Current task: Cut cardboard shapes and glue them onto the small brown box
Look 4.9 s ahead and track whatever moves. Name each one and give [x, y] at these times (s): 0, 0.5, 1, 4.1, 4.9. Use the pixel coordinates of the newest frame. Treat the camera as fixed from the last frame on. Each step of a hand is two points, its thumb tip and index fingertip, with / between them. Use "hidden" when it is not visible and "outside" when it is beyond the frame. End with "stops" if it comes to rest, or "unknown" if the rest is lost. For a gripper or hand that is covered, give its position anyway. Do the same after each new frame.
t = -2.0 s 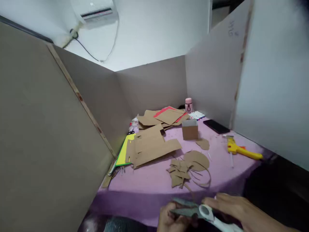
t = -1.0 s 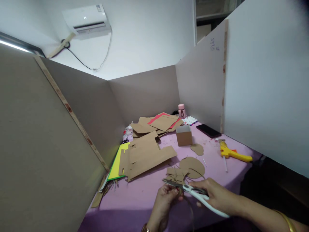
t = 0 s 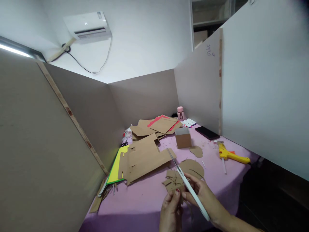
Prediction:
white-handled scissors: [182, 175] [185, 171] [189, 175] [195, 204] [193, 190]
small pointed cardboard cutout: [177, 191] [185, 200] [180, 195] [175, 197] [178, 186]
left hand: [179, 190]/[179, 188] [177, 203]/[184, 196] [183, 200]/[181, 208] [177, 200]/[176, 203] [179, 187]/[177, 193]
right hand: [179, 196]/[177, 173] [185, 197]/[180, 177] [187, 204]/[184, 177] [207, 231]/[190, 198] [202, 216]/[189, 194]

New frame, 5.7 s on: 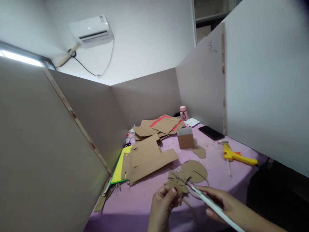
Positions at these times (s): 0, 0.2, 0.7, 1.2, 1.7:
white-handled scissors: [196, 190] [196, 178] [196, 176] [191, 181] [190, 179]
small pointed cardboard cutout: [177, 188] [179, 194] [188, 200] [186, 211] [184, 211]
left hand: [178, 187]/[176, 194] [180, 192]/[177, 200] [171, 189]/[184, 198] [180, 199]/[184, 197] [179, 196]/[185, 200]
right hand: [203, 210]/[192, 187] [200, 202]/[191, 185] [192, 207]/[191, 181] [190, 219]/[186, 187] [191, 220]/[185, 185]

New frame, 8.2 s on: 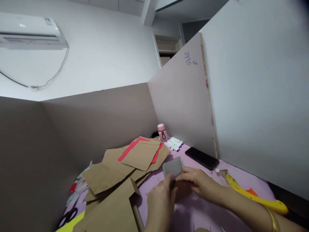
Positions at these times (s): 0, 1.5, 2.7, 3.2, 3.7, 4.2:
rounded cardboard cutout: [182, 188] [174, 191] stops
small brown open box: [175, 178] [167, 183] stops
left hand: [173, 187]/[172, 176] [162, 191]/[164, 193] stops
right hand: [188, 185]/[175, 187] [180, 190]/[171, 181] [182, 189]/[175, 174] [181, 190]/[172, 179] [180, 189]/[172, 179] [180, 189]/[177, 187]

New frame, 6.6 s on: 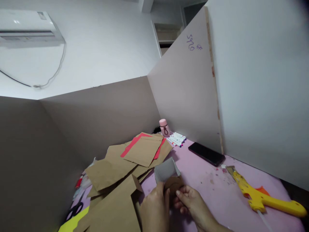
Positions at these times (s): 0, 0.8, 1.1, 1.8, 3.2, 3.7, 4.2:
rounded cardboard cutout: [173, 187] [174, 188] [176, 192] [179, 193] [180, 192] [180, 192] [177, 193]
small brown open box: [168, 179] [168, 181] [170, 189] [171, 189] [170, 181] [170, 182] [171, 188]
left hand: [164, 190]/[166, 191] [165, 191]/[167, 192] [158, 195]/[158, 183] [158, 188]/[156, 181] [176, 187]/[180, 190] [176, 187]/[180, 190] [156, 177]/[156, 172]
right hand: [174, 188]/[179, 194] [180, 190]/[176, 186] [183, 193]/[182, 194] [190, 196]/[180, 193] [186, 196]/[178, 189] [185, 196]/[177, 195] [185, 199]/[175, 195]

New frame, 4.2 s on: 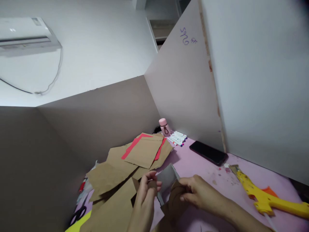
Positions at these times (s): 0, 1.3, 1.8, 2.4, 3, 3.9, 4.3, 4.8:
left hand: [154, 181]/[155, 175] [169, 200]/[168, 185] [170, 199]/[169, 186] [170, 197]/[169, 186] [171, 196]/[172, 190] [171, 195]/[174, 189] stops
right hand: [186, 203]/[176, 199] [187, 203]/[179, 201] [188, 203]/[177, 200] [188, 201]/[179, 199] [185, 200]/[176, 195] [184, 199]/[178, 195] [185, 199]/[178, 195] [182, 198]/[178, 198]

